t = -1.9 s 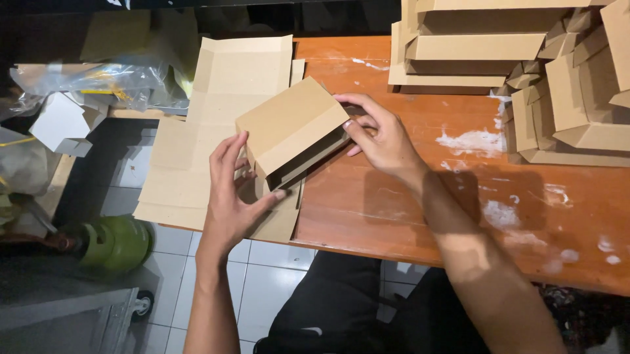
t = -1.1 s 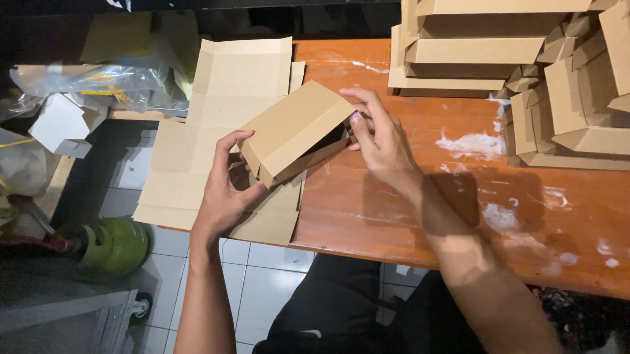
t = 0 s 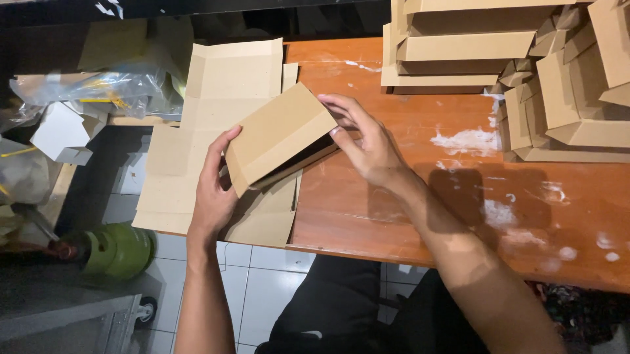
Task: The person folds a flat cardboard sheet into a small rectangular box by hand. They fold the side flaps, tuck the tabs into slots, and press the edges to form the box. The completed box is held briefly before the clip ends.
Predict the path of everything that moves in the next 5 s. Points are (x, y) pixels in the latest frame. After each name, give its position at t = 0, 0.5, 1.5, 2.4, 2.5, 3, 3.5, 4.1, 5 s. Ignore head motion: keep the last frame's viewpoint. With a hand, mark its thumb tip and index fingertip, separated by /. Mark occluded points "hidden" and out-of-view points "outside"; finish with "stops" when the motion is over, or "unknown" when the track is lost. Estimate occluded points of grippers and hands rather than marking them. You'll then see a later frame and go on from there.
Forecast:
brown cardboard box: (282, 137) (275, 137) (265, 125) (282, 139) (285, 142) (284, 138) (302, 147) (289, 132) (285, 128)
left hand: (262, 173)/(236, 127) (210, 122)/(225, 156) (176, 90)/(206, 112) (212, 153)/(232, 131) (221, 159)/(241, 144) (221, 153)/(239, 132) (265, 195)/(267, 143) (256, 176)/(235, 116) (259, 163)/(243, 116)
right hand: (334, 129)/(323, 96) (335, 122)/(328, 91) (329, 135)/(318, 104) (337, 122)/(341, 96) (337, 121)/(343, 96) (340, 119)/(339, 103) (343, 121)/(356, 73) (343, 138)/(327, 98) (326, 153)/(323, 97)

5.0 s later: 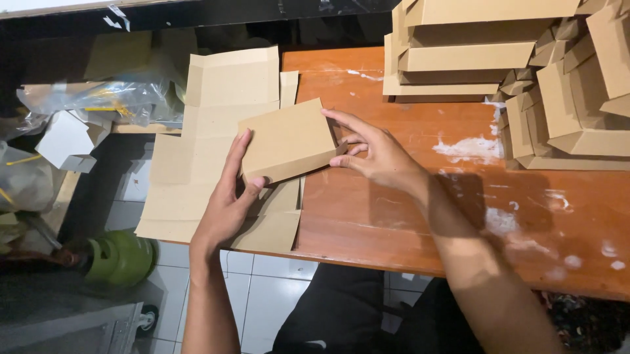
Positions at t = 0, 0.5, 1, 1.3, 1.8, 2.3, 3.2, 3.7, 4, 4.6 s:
brown cardboard box: (288, 141) (288, 136) (290, 137) (293, 135) (290, 135) (289, 135) (287, 122) (294, 124) stops
left hand: (263, 175)/(247, 129) (264, 171)/(241, 127) (265, 173)/(263, 138) (263, 172)/(279, 143) (276, 172)/(277, 136) (278, 170)/(270, 138) (264, 167)/(242, 115) (276, 174)/(257, 118) (278, 174)/(264, 117) (277, 165)/(259, 123)
right hand: (329, 165)/(325, 110) (333, 142)/(345, 132) (344, 122)/(332, 117) (343, 127)/(334, 117) (334, 151)/(335, 131) (333, 150)/(339, 128) (342, 131)/(344, 124) (349, 124)/(350, 98) (349, 124)/(343, 108) (344, 125)/(346, 93)

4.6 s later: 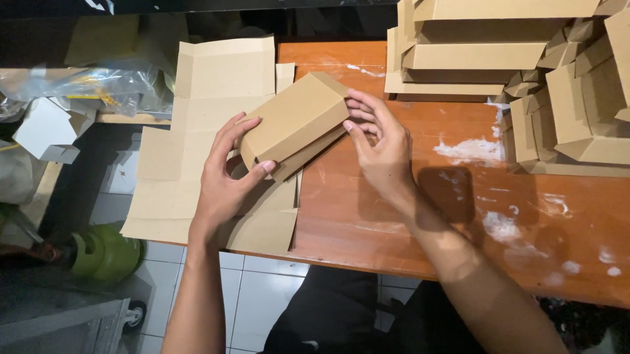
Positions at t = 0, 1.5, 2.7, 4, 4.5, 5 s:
brown cardboard box: (295, 126) (293, 131) (295, 142) (299, 150) (299, 141) (301, 137)
left hand: (276, 164)/(258, 118) (265, 135)/(242, 95) (288, 160)/(238, 98) (288, 168)/(251, 130) (285, 161)/(248, 113) (344, 158)/(318, 132)
right hand: (348, 123)/(352, 89) (324, 144)/(341, 102) (359, 113)/(361, 111) (360, 117)/(359, 110) (358, 118)/(357, 115) (354, 120)/(357, 119)

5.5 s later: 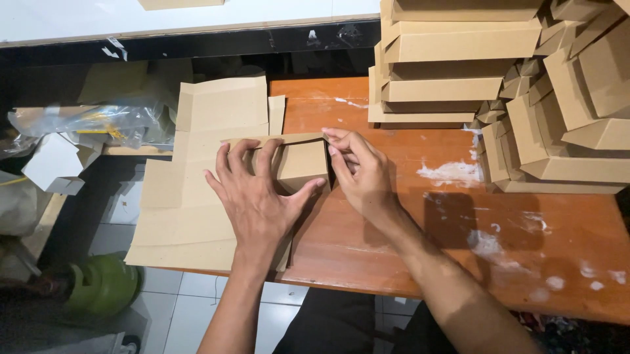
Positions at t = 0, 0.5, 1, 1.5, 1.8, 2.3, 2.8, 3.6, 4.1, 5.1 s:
brown cardboard box: (287, 162) (284, 163) (286, 166) (272, 173) (268, 173) (278, 162) (280, 167) (277, 155) (271, 161) (291, 145)
left hand: (325, 176)/(278, 144) (321, 180)/(264, 135) (310, 182)/(266, 144) (268, 192)/(214, 143) (268, 195)/(221, 148) (265, 188)/(203, 137) (234, 175)/(223, 149) (236, 164)/(225, 163) (233, 190)/(224, 156) (244, 177)/(240, 147)
right hand: (333, 150)/(334, 153) (330, 153)/(330, 156) (325, 155)/(332, 157) (317, 158)/(310, 146) (301, 185)/(307, 148) (315, 188)/(314, 133) (323, 187)/(309, 139) (315, 180)/(303, 138) (305, 180)/(300, 163) (312, 177)/(322, 121)

